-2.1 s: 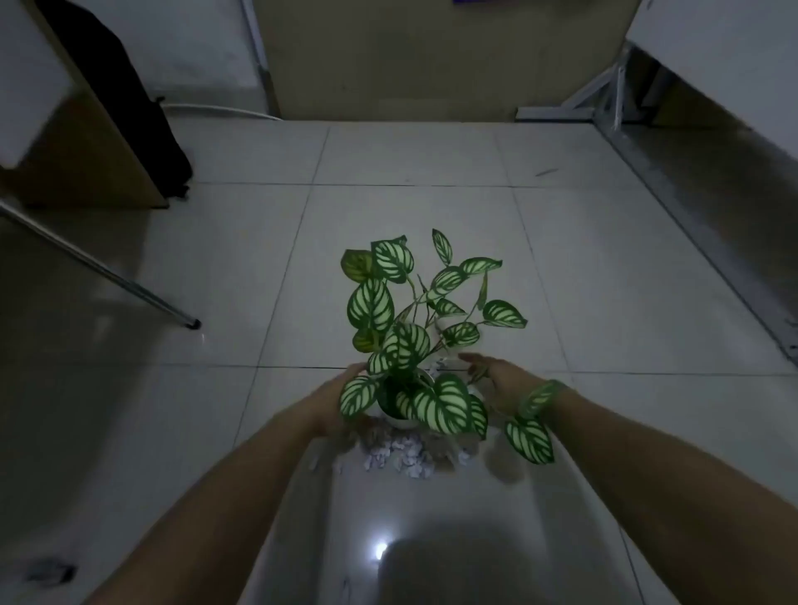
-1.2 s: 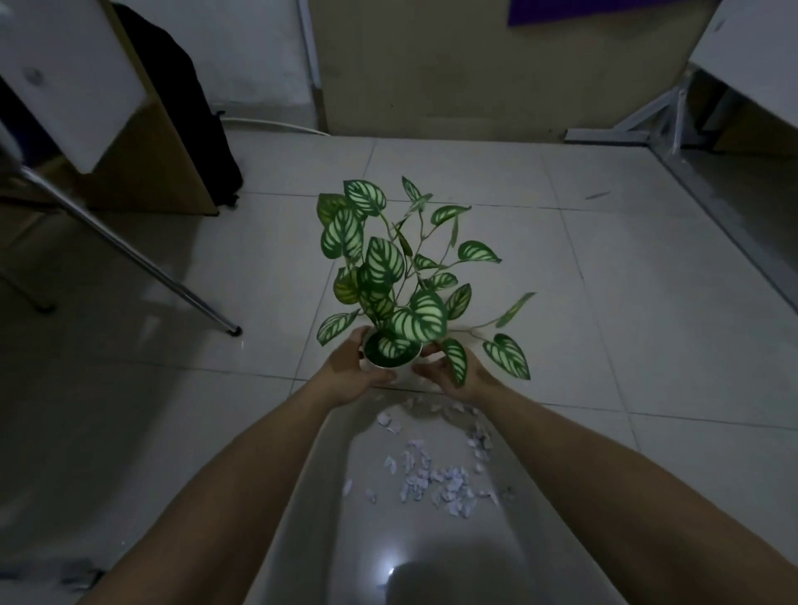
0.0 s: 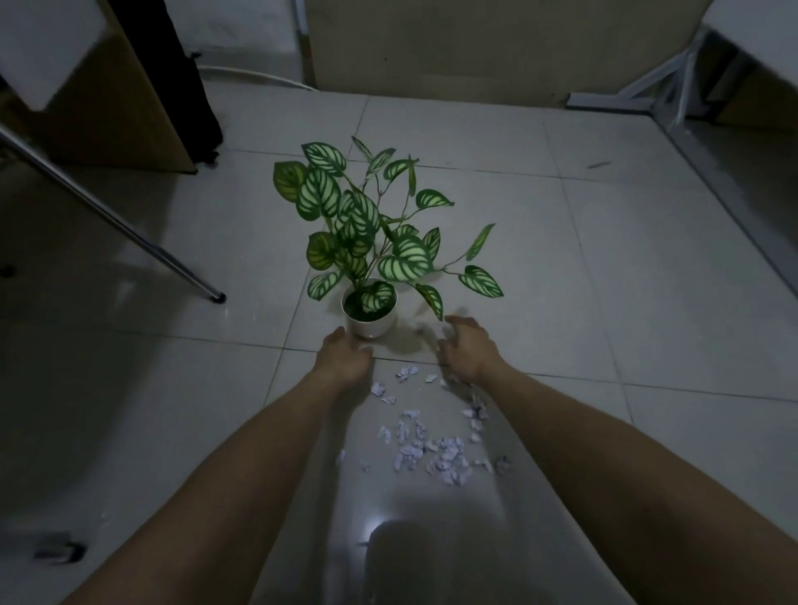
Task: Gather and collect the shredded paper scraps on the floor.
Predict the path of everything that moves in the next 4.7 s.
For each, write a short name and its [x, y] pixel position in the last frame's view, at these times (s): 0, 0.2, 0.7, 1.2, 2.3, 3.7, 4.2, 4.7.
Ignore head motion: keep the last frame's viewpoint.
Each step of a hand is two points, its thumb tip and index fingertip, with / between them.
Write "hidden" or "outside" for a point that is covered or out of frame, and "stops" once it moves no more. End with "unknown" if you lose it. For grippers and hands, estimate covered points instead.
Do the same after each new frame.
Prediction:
white shredded paper scraps: [431, 439] [431, 439] [431, 448] [430, 430] [433, 425] [433, 417] [421, 412] [421, 418]
left hand: [372, 346]/[353, 341] [391, 362]/[366, 357] [437, 366]/[420, 355] [395, 346]/[383, 337] [430, 416]/[409, 384] [408, 418]/[397, 381] [420, 439]/[391, 382] [439, 443]/[413, 382]
right hand: [440, 340]/[448, 321] [472, 351]/[485, 335] [424, 379]/[426, 355] [416, 342]/[418, 326] [446, 403]/[452, 380] [362, 593]/[333, 562] [417, 483]/[429, 406] [416, 429]/[419, 375]

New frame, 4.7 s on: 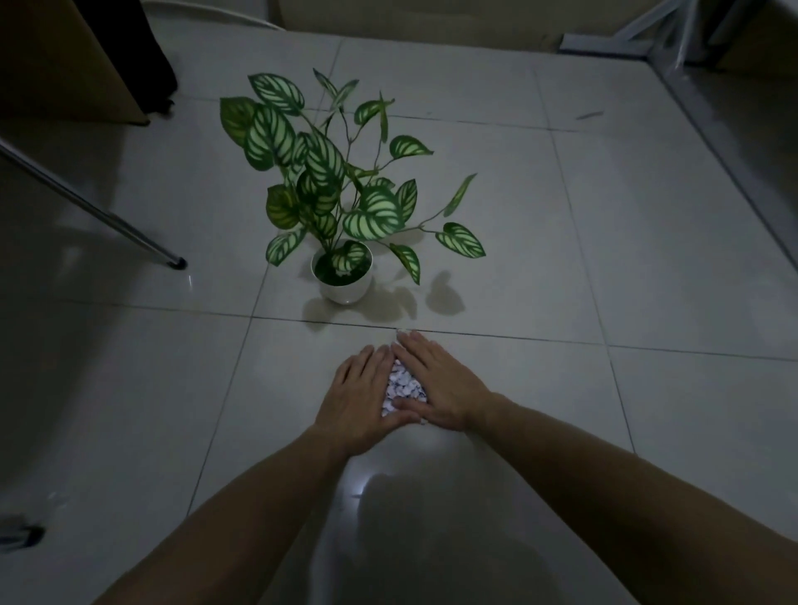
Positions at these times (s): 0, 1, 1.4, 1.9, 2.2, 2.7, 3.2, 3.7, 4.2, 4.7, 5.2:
white shredded paper scraps: [403, 385] [391, 386] [395, 392] [396, 391] [402, 397] [397, 377] [392, 361] [386, 351] [386, 352] [347, 414] [345, 413]
left hand: [419, 411]/[392, 349] [381, 377]/[375, 391] [391, 366]/[364, 391] [378, 336]/[381, 366] [409, 373]/[382, 383] [416, 380]/[396, 374] [367, 345]/[374, 360] [333, 331]/[339, 342] [371, 345]/[360, 345] [343, 336]/[358, 347] [357, 366]/[355, 374]
right hand: [395, 397]/[398, 341] [411, 368]/[422, 379] [397, 347]/[425, 375] [409, 335]/[408, 358] [439, 314]/[445, 351] [440, 323]/[453, 360] [428, 326]/[437, 361] [389, 336]/[407, 319] [385, 338]/[401, 340] [379, 350]/[405, 338] [431, 353]/[430, 356]

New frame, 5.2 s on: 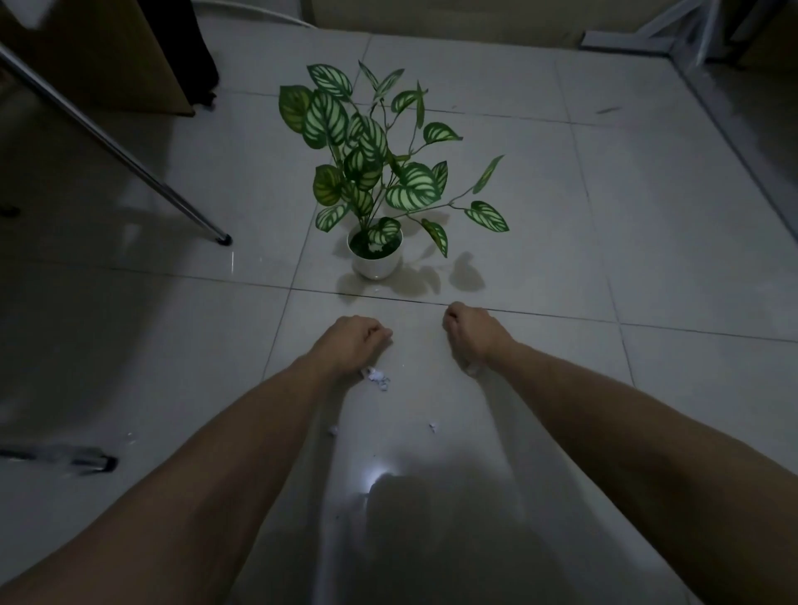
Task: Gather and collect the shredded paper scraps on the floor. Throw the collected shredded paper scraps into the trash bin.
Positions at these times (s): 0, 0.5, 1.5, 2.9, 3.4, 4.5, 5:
white shredded paper scraps: [374, 374] [471, 371] hidden hidden hidden outside hidden
left hand: [387, 331]/[383, 340] [400, 375]/[380, 365] [358, 383]/[358, 394] [358, 300]/[364, 312] [379, 288]/[378, 291] outside unknown
right hand: [453, 323]/[452, 327] [480, 364]/[479, 371] [431, 438]/[437, 425] [404, 348]/[406, 351] [428, 295]/[428, 297] outside unknown

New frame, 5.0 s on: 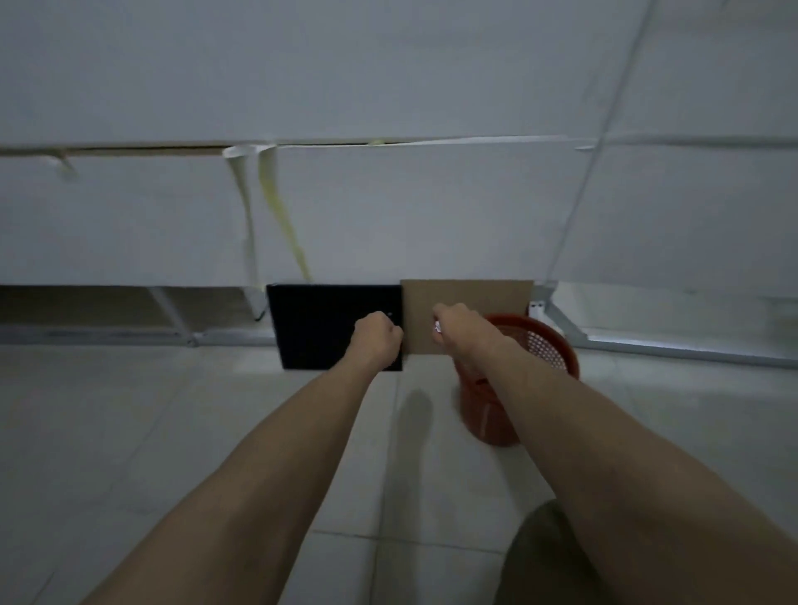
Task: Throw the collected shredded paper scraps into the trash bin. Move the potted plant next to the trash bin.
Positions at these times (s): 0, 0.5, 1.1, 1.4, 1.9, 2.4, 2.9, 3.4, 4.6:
white shredded paper scraps: [438, 327] [512, 367] [498, 405] stops
left hand: [395, 330]/[391, 348] [505, 331]/[500, 338] [503, 345]/[507, 340] [475, 317]/[473, 316] [232, 353]/[224, 350] outside outside outside [12, 491]/outside
right hand: [437, 327]/[442, 326] [512, 357]/[514, 351] [526, 369]/[514, 361] [482, 331]/[478, 325] [279, 346]/[271, 346] outside outside outside [100, 465]/[112, 447]

